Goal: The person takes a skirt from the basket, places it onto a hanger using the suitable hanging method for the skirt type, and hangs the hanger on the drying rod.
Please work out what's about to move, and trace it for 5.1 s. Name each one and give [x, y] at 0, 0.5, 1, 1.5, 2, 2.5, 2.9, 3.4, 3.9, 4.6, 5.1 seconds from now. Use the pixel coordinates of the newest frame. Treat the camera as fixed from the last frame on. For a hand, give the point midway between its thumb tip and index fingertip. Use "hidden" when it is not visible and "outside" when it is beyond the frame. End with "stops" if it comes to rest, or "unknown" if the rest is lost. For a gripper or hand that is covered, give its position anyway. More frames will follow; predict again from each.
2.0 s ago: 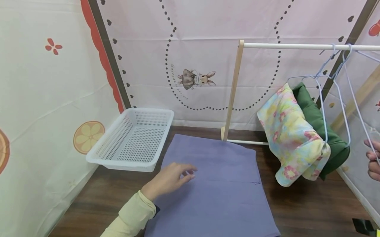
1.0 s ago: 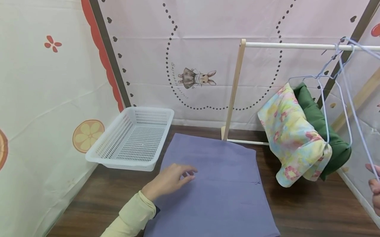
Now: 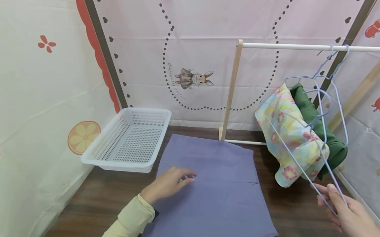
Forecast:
light blue wire hanger: [309, 135] [278, 152] [272, 161] [273, 164] [277, 165] [280, 168] [278, 167] [276, 165] [273, 165] [276, 171] [267, 167]
left hand: [188, 177] [188, 178] [188, 180] [188, 178] [188, 180] [188, 181] [195, 187] [224, 214] [245, 234] [246, 215] [247, 225]
right hand: [307, 185] [293, 196] [285, 215] [271, 214] [265, 214] [264, 206] [268, 189] [267, 170] [266, 170] [267, 178] [257, 172]

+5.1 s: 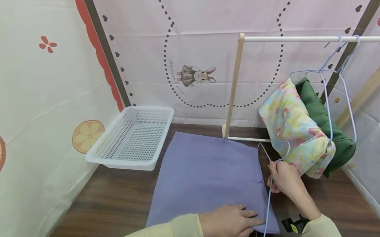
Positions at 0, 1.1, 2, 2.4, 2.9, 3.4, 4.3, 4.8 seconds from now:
light blue wire hanger: [271, 166] [265, 166] [253, 164] [250, 166] [244, 165] [235, 161] [222, 158] [218, 159]
left hand: [251, 225] [207, 194] [179, 182] stops
right hand: [261, 170] [254, 170] [242, 168] [239, 170] [234, 169] [224, 164] [212, 161] [208, 163]

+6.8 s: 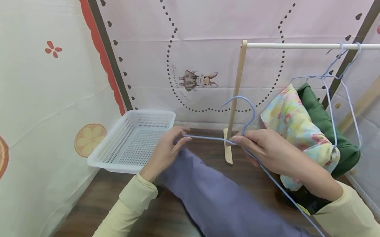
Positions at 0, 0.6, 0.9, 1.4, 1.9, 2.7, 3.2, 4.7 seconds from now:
purple skirt: [226, 201] [229, 205] [226, 197] [219, 186] [219, 185] [222, 188] [236, 189] [295, 148]
light blue wire hanger: [237, 142] [232, 139] [217, 127] [206, 118] [209, 119] [218, 127] [234, 122] [317, 78]
left hand: [183, 137] [163, 139] [151, 137] [142, 134] [143, 138] [155, 142] [154, 134] [155, 139]
right hand: [234, 146] [242, 158] [258, 171] [259, 160] [264, 153] [273, 153] [295, 157] [350, 129]

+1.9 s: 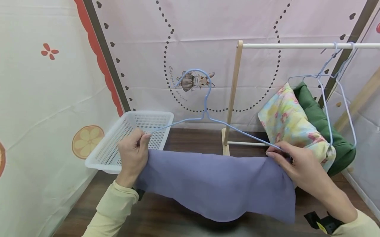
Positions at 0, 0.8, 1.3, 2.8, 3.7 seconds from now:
purple skirt: [217, 184] [219, 187] [233, 188] [291, 147] hidden
light blue wire hanger: [205, 119] [215, 127] [231, 122] [311, 78] hidden
left hand: [140, 139] [153, 143] [152, 135] [152, 140] unknown
right hand: [261, 153] [270, 153] [291, 156] [344, 127] unknown

